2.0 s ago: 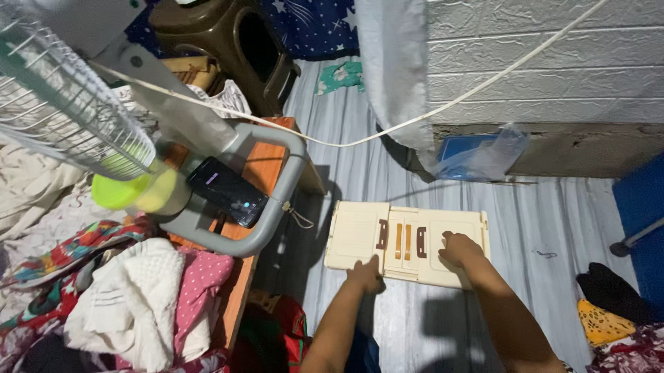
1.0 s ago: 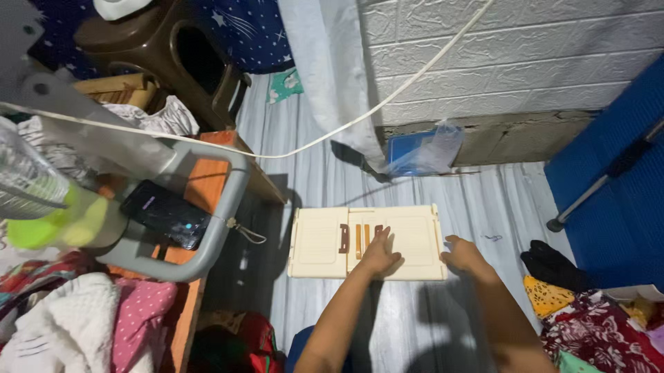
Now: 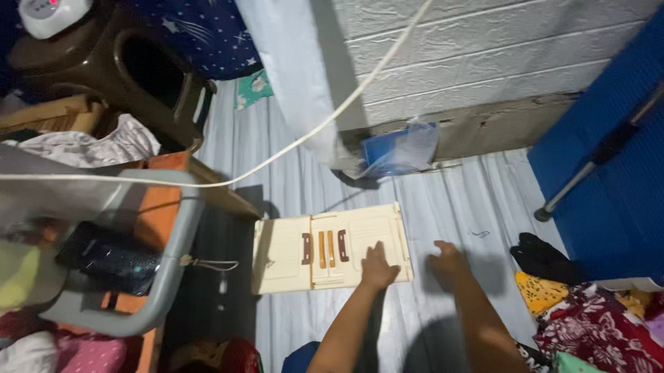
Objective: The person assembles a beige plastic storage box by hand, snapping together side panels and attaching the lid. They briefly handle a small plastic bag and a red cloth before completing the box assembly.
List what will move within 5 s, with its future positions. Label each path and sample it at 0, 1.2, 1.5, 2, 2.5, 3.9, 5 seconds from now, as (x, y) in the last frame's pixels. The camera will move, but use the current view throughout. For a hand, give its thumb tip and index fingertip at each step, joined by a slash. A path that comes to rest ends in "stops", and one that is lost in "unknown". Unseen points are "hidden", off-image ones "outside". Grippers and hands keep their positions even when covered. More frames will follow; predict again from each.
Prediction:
clear plastic bag with blue contents: (397, 150) (397, 150) (397, 150) (397, 150) (397, 150) (356, 171) (368, 170)
thin wooden stick: (441, 168) (441, 168) (441, 168) (441, 168) (441, 168) (424, 195) (431, 188)
small black hair tie: (480, 234) (425, 239) (373, 251) (359, 228) (379, 193) (378, 141) (381, 142)
left hand: (399, 268)/(377, 242) (416, 253)/(410, 224) (375, 247)/(375, 245) (361, 223)/(357, 224) (378, 191)/(379, 194) (383, 151)/(381, 150) (387, 157)/(386, 159)
right hand: (432, 258)/(437, 243) (423, 248)/(419, 243) (384, 254)/(377, 251) (393, 229)/(393, 214) (427, 203)/(430, 188) (448, 192)/(437, 178) (438, 200)/(434, 190)

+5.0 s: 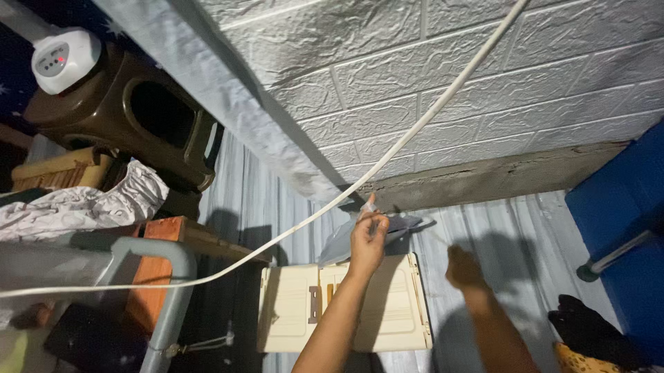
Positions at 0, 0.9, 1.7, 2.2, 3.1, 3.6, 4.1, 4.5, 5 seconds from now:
clear plastic bag with blue contents: (365, 234) (388, 264) (421, 251) (329, 255) (379, 269) (382, 261) (378, 269) (380, 265) (412, 265)
thin wooden stick: (442, 241) (502, 238) (535, 230) (481, 257) (471, 257) (465, 258) (443, 264) (444, 264) (450, 284)
left hand: (386, 221)/(386, 222) (415, 241)/(413, 238) (378, 220)/(378, 222) (361, 235)/(361, 234) (408, 249)/(410, 252) (387, 237)/(392, 242) (381, 245)/(385, 252) (400, 282)/(399, 278) (405, 284)/(403, 284)
right hand: (450, 253)/(447, 241) (468, 241)/(467, 234) (495, 234)/(496, 230) (469, 259)/(465, 254) (450, 277)/(451, 276) (457, 256)/(450, 237) (435, 269)/(427, 245) (434, 252)/(431, 248) (452, 254)/(450, 238)

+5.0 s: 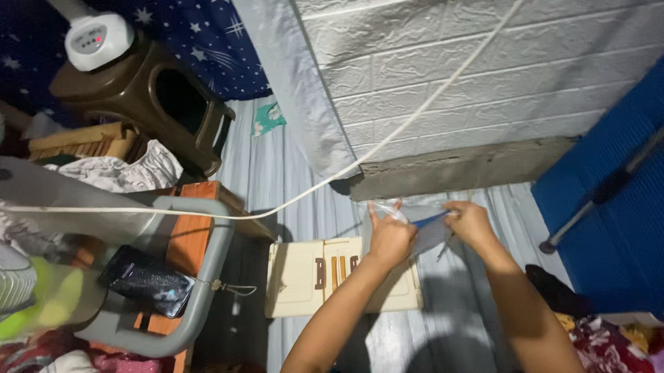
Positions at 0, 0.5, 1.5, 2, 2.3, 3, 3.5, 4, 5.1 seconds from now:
clear plastic bag with blue contents: (415, 228) (446, 243) (564, 176) outside outside outside hidden hidden hidden
thin wooden stick: (447, 241) (539, 201) outside outside outside outside hidden hidden hidden
small black hair tie: hidden (424, 227) (557, 138) outside hidden hidden hidden hidden hidden
left hand: (412, 238)/(410, 239) (430, 228)/(430, 227) (562, 137)/(556, 138) outside outside outside unknown
right hand: (448, 218)/(446, 206) (509, 207)/(508, 196) (600, 173)/(600, 162) outside outside outside unknown

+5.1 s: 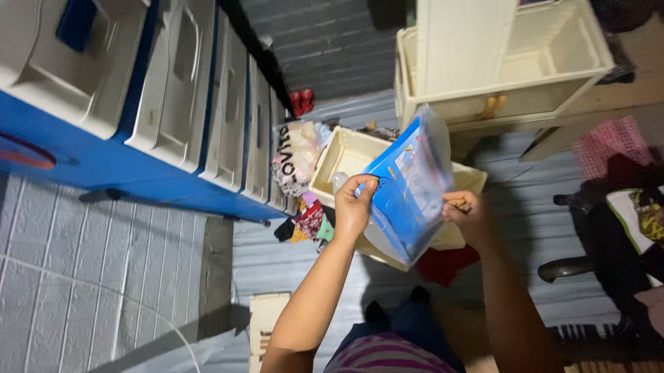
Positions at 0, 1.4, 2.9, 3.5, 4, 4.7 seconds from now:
clear plastic bag with blue contents: (407, 189) outside (635, 115) (663, 98) stops
thin wooden stick: (441, 205) (601, 169) (657, 165) outside outside (654, 59)
small black hair tie: (380, 180) (545, 150) hidden hidden hidden hidden
left hand: (375, 182)/(377, 182) (532, 156)/(536, 155) (531, 153)/(530, 152) (565, 166)/(561, 167) (641, 102)/(639, 103) (649, 62)/(648, 53)
right hand: (446, 208)/(445, 200) (620, 186)/(622, 181) outside outside outside (660, 60)/(660, 49)

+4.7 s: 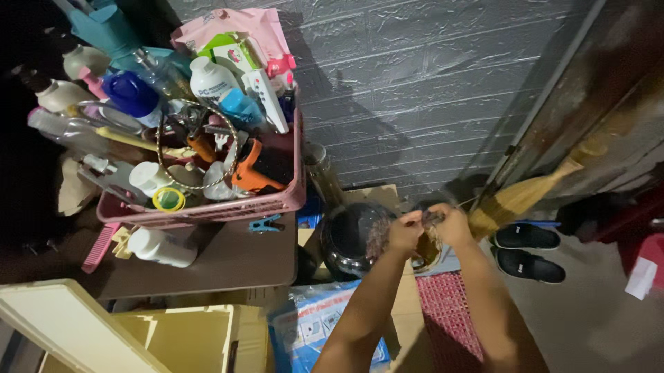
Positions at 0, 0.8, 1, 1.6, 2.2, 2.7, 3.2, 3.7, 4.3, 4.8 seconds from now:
left hand: (423, 220)/(422, 209) (433, 240)/(434, 219) (412, 260)/(412, 233) (328, 347)/(336, 321) outside outside outside outside outside outside
right hand: (433, 217)/(431, 206) (446, 215)/(452, 204) (449, 226)/(451, 217) (401, 313)/(401, 302) outside outside outside outside outside outside

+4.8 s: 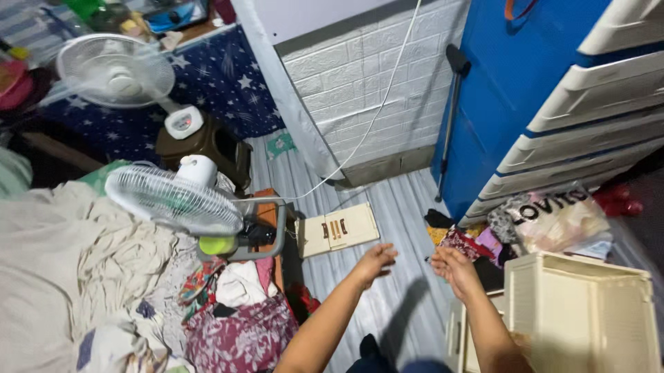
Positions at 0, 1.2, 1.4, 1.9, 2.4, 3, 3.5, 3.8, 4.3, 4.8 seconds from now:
open beige storage box: (581, 316) (581, 316) (581, 316) (581, 316) (581, 316) (602, 335) (479, 233) (428, 212) (409, 223) (405, 221)
left hand: (392, 256)/(394, 245) (381, 194)/(383, 190) (385, 196)/(387, 192) (434, 215)/(440, 220) (501, 266)/(518, 262) (494, 246)/(499, 234) (359, 207)/(371, 207) (340, 207)/(350, 208) (361, 206)/(356, 191) (365, 199)/(365, 182)
right hand: (441, 249)/(436, 248) (409, 200)/(409, 201) (406, 203)/(406, 207) (437, 216)/(441, 211) (528, 286)/(551, 283) (507, 282)/(513, 275) (389, 232)/(386, 226) (367, 225)/(364, 222) (372, 218)/(370, 211) (372, 219)/(374, 214)

